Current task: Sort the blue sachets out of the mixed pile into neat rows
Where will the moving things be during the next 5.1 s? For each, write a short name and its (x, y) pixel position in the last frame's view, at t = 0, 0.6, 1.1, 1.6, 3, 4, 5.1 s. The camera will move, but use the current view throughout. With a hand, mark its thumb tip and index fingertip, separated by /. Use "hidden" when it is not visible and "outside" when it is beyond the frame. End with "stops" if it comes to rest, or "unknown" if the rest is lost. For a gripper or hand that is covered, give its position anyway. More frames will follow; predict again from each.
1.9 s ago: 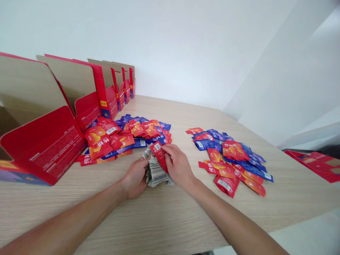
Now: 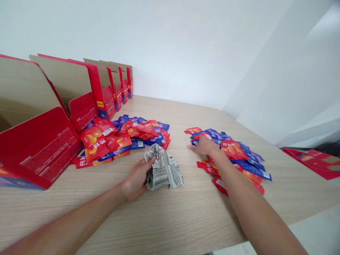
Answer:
striped grey cloth: (163, 169) (161, 170) (161, 169) (147, 170) (148, 170) (161, 169) (163, 171)
blue sachet: (195, 142) (187, 141) (174, 138) (151, 160) (152, 161) (167, 150) (122, 129)
left hand: (160, 157)/(161, 157) (154, 159)/(159, 158) (152, 157)/(158, 156) (153, 159)/(158, 155) (153, 158)/(157, 154) (156, 157)/(158, 155) (157, 159)/(161, 160)
right hand: (189, 144)/(199, 139) (189, 145)/(188, 142) (175, 151)/(171, 136) (140, 180)/(150, 145) (140, 186)/(153, 153) (171, 154)/(161, 142) (166, 120)/(168, 114)

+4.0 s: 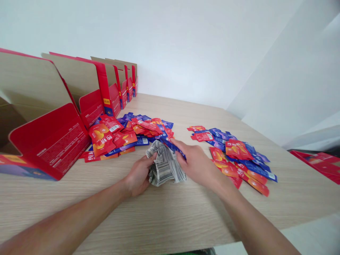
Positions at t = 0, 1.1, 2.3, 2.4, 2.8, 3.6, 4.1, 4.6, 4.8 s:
striped grey cloth: (166, 165) (168, 167) (157, 167) (155, 167) (156, 165) (156, 165) (160, 166) (174, 190) (175, 194)
blue sachet: (173, 147) (129, 125) stops
red sachet: (202, 136) (202, 136) (165, 154) (160, 149) (163, 148) (163, 156) (171, 156) (158, 145) (153, 141)
left hand: (161, 154)/(163, 152) (162, 155)/(166, 156) (161, 154)/(164, 151) (160, 154)/(163, 151) (158, 154)/(162, 152) (159, 154)/(162, 152) (159, 155)/(164, 154) (173, 176)/(174, 173) (172, 185)/(174, 180)
right hand: (176, 151)/(166, 138) (171, 118)/(173, 112) (166, 152)/(164, 137) (161, 157)/(160, 139) (159, 176)/(158, 150) (155, 178)/(160, 148) (176, 171)/(168, 152) (168, 150)/(159, 143) (162, 148)/(152, 143)

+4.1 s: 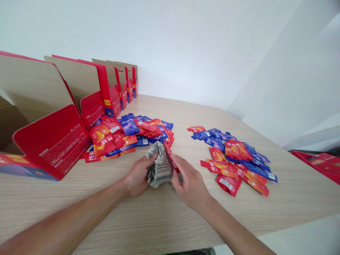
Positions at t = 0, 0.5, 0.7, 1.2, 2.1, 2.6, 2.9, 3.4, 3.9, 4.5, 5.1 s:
striped grey cloth: (160, 166) (173, 190) (174, 194) (172, 199) (175, 184) (175, 184) (175, 183) (174, 180) (165, 173) (172, 178) (173, 173)
red sachet: (171, 156) (158, 145) (153, 141) (143, 144) (146, 143) stops
blue sachet: (201, 135) (201, 135) (201, 135) (201, 135) (201, 135) (201, 135) (196, 139) (198, 144) (176, 159) (178, 157) (192, 156)
left hand: (159, 155)/(164, 154) (173, 176)/(173, 173) (171, 185)/(173, 180) (172, 182)/(176, 188) (173, 172)/(175, 174) (173, 172)/(175, 172) (174, 174)/(173, 172) (173, 172)/(173, 167) (167, 165)/(171, 162) (170, 165)/(175, 165) (172, 166)/(173, 163)
right hand: (176, 171)/(167, 153) (168, 150)/(158, 144) (161, 148)/(151, 143) (148, 151)/(142, 144) (187, 132)/(198, 128) (187, 133)/(195, 129) (189, 138)/(203, 132) (196, 139)/(204, 133) (165, 175)/(169, 164) (177, 164)/(176, 155) (189, 162)/(194, 151)

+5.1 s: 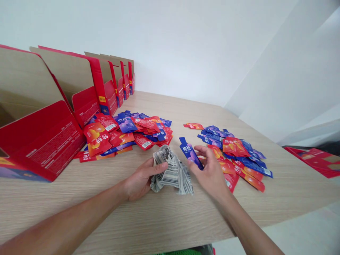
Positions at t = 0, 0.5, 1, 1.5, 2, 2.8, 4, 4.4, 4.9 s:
striped grey cloth: (171, 172) (177, 184) (174, 199) (181, 203) (182, 204) (192, 211) (186, 197) (180, 209) (187, 204)
blue sachet: (191, 154) (195, 164) (176, 177) (180, 175) (192, 184) (151, 152) stops
red sachet: (193, 126) (193, 126) (193, 126) (193, 126) (193, 126) (193, 126) (193, 151) (181, 180) (183, 177)
left hand: (171, 165)/(171, 161) (167, 175)/(169, 163) (165, 180)/(165, 187) (168, 187)/(166, 194) (171, 191)/(168, 199) (178, 201)/(172, 210) (174, 188)/(176, 189) (176, 188)/(175, 192) (175, 188)/(172, 193)
right hand: (188, 160)/(193, 148) (191, 171)/(197, 157) (173, 192)/(171, 178) (190, 173)/(187, 164) (196, 183)/(187, 180) (178, 143)/(176, 136) (192, 144)/(188, 141) (179, 191)/(175, 168) (185, 180)/(181, 166)

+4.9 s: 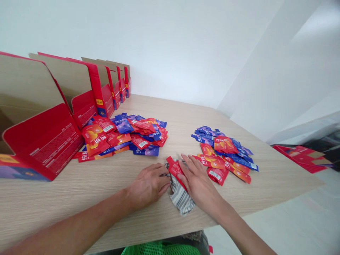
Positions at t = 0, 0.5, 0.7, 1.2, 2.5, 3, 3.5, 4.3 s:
striped grey cloth: (181, 196) (182, 188) (184, 193) (182, 193) (185, 197) (185, 196) (185, 184) (180, 188)
red sachet: (177, 172) (187, 173) (185, 173) (180, 170) (129, 159) (121, 167) stops
red sachet: (210, 161) (210, 161) (210, 161) (210, 161) (210, 161) (210, 161) (196, 164) (172, 170)
left hand: (170, 182)/(168, 187) (171, 182)/(169, 187) (171, 181)/(168, 187) (171, 181)/(170, 185) (167, 186)/(170, 186) (165, 188)/(171, 186) (172, 180)/(175, 177) (168, 182)/(169, 184)
right hand: (179, 175)/(176, 163) (193, 175)/(186, 177) (192, 167)/(186, 164) (183, 182)/(178, 176) (133, 171)/(131, 154) (143, 165)/(142, 152) unknown

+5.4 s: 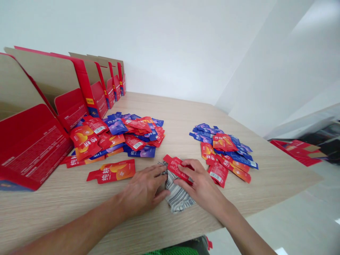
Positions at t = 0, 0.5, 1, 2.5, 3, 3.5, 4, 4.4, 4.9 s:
striped grey cloth: (177, 191) (180, 190) (178, 183) (162, 169) (160, 166) (151, 172) (159, 172) (161, 179) (162, 180)
red sachet: (178, 169) (168, 159) (113, 162) (121, 158) stops
red sachet: (208, 152) (208, 152) (208, 152) (204, 147) (189, 143) (158, 161) (170, 151) (167, 157) (146, 132)
left hand: (167, 191)/(168, 183) (168, 191)/(168, 185) (163, 191)/(167, 184) (162, 165)/(160, 157) (157, 161)/(157, 154) (156, 170)/(156, 152) (160, 169)/(160, 152) (163, 174)/(163, 161) (165, 174)/(165, 161)
right hand: (178, 179)/(176, 172) (175, 160)/(167, 158) (123, 163)/(128, 162) (200, 149)/(205, 145) (191, 147)/(186, 137) (157, 177)/(153, 155) (176, 148)/(173, 138) (165, 159)/(159, 151) (149, 137)/(146, 137)

